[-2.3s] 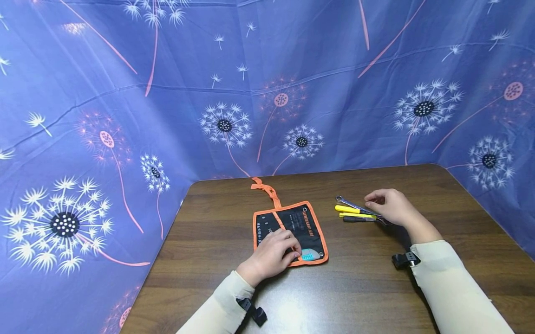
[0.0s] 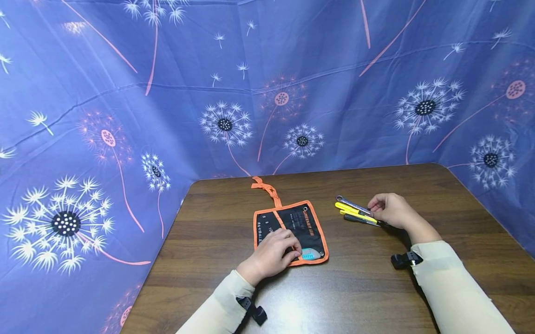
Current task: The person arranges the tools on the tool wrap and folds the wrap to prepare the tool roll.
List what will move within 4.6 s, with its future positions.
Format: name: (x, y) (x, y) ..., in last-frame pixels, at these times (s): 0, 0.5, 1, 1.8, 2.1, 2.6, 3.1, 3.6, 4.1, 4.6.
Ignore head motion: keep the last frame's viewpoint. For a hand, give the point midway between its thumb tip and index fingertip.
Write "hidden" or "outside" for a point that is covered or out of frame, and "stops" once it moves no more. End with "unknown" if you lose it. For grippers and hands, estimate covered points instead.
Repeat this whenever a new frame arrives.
silver combination wrench: (358, 207) (358, 207) (358, 205) (360, 205) (361, 204) (362, 202) (360, 200) (353, 200) (348, 202) (341, 207)
left hand: (306, 257) (306, 257) (306, 257) (306, 257) (306, 256) (305, 252) (300, 248) stops
right hand: (378, 214) (377, 214) (377, 213) (376, 211) (376, 211) (377, 208) (375, 205) (368, 206) (363, 207) (357, 211)

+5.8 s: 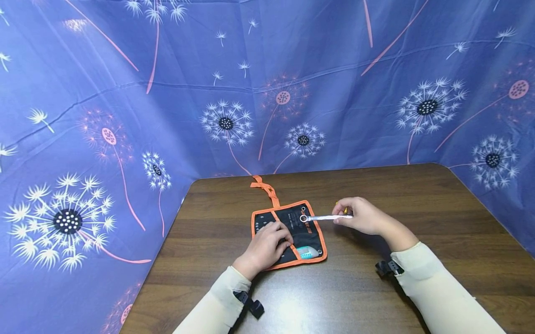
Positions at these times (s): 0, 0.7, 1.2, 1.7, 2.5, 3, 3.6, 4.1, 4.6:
silver combination wrench: (327, 218) (320, 228) (319, 232) (317, 234) (310, 238) (305, 240) (299, 241) stops
right hand: (341, 221) (334, 230) (333, 234) (331, 237) (324, 239) (319, 241) (310, 244) (306, 245) (315, 240)

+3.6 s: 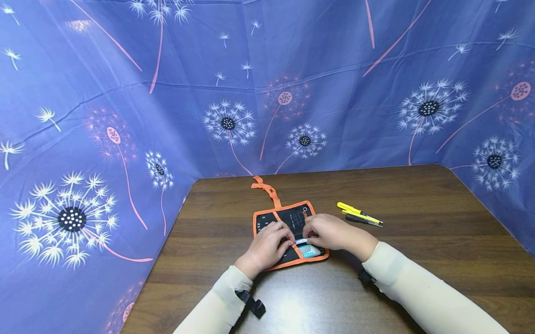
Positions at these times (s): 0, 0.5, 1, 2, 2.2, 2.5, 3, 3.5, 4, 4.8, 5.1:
right hand: (311, 244) (308, 244) (316, 240) (331, 241) (330, 240) (327, 240) (320, 242) (319, 243) (319, 244) (328, 234) (334, 225)

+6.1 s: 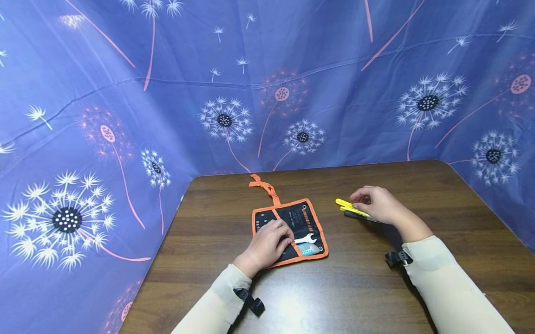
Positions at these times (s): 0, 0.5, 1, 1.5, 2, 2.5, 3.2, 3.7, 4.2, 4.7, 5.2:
yellow-handled screwdriver: (354, 207) (355, 208) (355, 208) (354, 208) (354, 209) (353, 210) (354, 208) (356, 208) (351, 205) (347, 205) (339, 209)
left hand: (298, 242) (297, 243) (298, 243) (297, 243) (298, 243) (297, 244) (298, 244) (297, 243) (297, 241) (291, 234) (290, 234)
right hand: (360, 205) (366, 209) (367, 210) (367, 211) (365, 212) (365, 213) (366, 210) (367, 211) (362, 207) (357, 208) (348, 211)

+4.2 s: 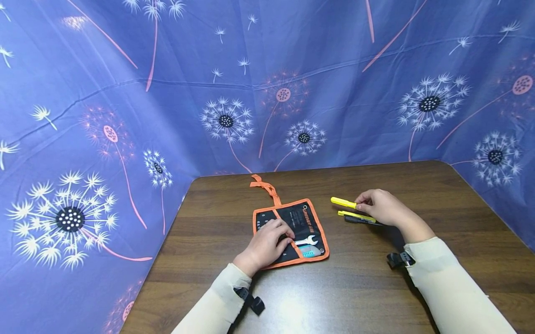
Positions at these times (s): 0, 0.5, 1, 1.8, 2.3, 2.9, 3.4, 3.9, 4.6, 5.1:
yellow-handled screwdriver: (352, 205) (348, 206) (340, 209) (326, 217) (321, 220) (317, 220) (313, 221) (309, 224) (303, 226) (293, 231)
left hand: (298, 241) (292, 235) stops
right hand: (363, 208) (358, 208) (349, 212) (335, 220) (329, 223) (326, 221) (322, 223) (317, 224) (311, 227) (301, 233)

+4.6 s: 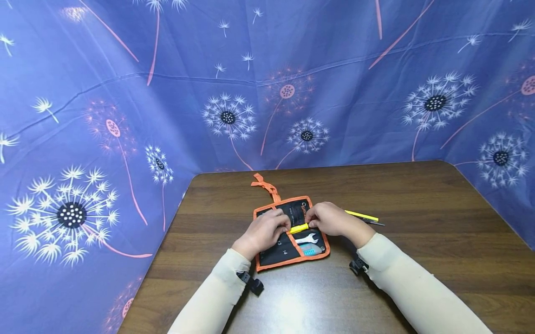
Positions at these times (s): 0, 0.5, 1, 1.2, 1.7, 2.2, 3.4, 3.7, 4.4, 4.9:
yellow-handled screwdriver: (306, 226) (296, 232) stops
right hand: (314, 227) (304, 233) (312, 232) (316, 230) (323, 229) (322, 228) (313, 231) (314, 231) (335, 214) (352, 205)

